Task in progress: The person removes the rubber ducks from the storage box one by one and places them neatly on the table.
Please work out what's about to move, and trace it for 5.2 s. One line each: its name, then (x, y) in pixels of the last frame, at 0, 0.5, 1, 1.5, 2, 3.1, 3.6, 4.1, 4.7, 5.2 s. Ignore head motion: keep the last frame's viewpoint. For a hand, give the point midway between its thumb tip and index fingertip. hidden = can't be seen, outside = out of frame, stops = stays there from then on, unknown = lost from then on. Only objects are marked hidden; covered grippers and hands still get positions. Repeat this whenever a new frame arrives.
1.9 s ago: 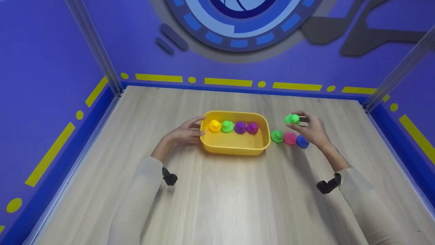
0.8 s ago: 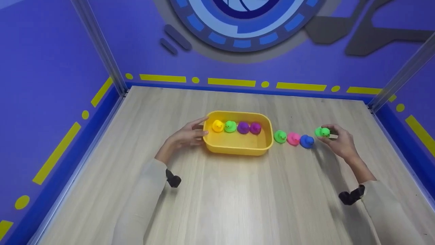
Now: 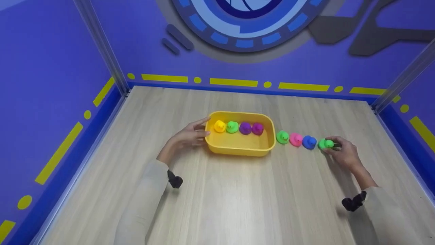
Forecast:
magenta rubber duck: (258, 129) (258, 129) (258, 129) (258, 129) (258, 129) (258, 129) (257, 128) (254, 132) (252, 135) (252, 136)
right hand: (326, 146) (324, 148) (323, 147) (336, 138) (320, 124) (266, 124) (257, 132) (254, 137) (253, 141) (253, 141)

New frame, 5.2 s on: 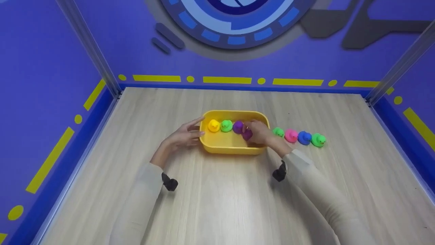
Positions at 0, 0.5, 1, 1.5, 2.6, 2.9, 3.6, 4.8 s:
magenta rubber duck: (247, 134) (249, 133) (252, 130) (258, 128) (283, 125) (293, 126) (315, 126) (334, 143)
right hand: (248, 139) (249, 140) (250, 136) (257, 133) (282, 129) (291, 130) (313, 130) (334, 145)

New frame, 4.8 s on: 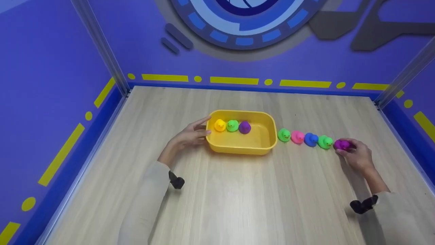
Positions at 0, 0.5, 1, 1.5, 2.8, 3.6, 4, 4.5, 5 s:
right hand: (341, 147) (338, 147) (343, 143) (332, 129) (278, 120) (248, 127) (246, 132) (246, 135) (244, 137)

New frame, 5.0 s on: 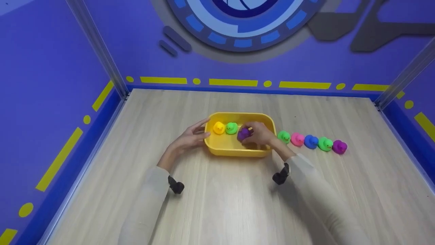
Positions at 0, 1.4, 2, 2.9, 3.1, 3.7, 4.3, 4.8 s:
purple rubber duck: (243, 134) (275, 121) (292, 123) (318, 126) (326, 126) (348, 132) (358, 146) (355, 150)
right hand: (244, 139) (273, 126) (291, 127) (317, 130) (325, 129) (347, 135) (355, 148) (354, 153)

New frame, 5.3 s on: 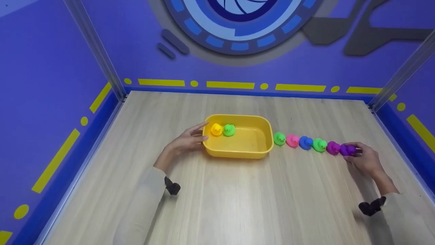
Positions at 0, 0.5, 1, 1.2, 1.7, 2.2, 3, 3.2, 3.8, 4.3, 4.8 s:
green rubber duck: (229, 130) (229, 130) (229, 130) (229, 130) (229, 130) (229, 130) (229, 130) (227, 132) (230, 134) (236, 136) (243, 135)
right hand: (347, 153) (349, 151) (335, 142) (325, 140) (293, 129) (264, 126) (235, 132) (232, 135) (231, 139) (237, 142) (244, 140)

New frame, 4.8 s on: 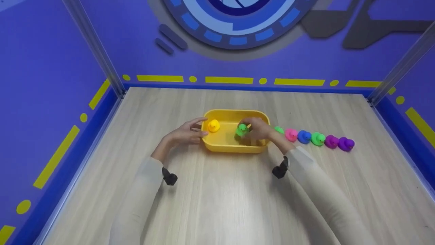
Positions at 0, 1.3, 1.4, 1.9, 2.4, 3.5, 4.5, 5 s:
green rubber duck: (242, 130) (275, 123) (278, 123) (298, 122) (309, 118) (345, 125) (366, 148) (361, 147)
right hand: (243, 135) (276, 126) (279, 126) (298, 126) (310, 122) (346, 130) (367, 151) (361, 150)

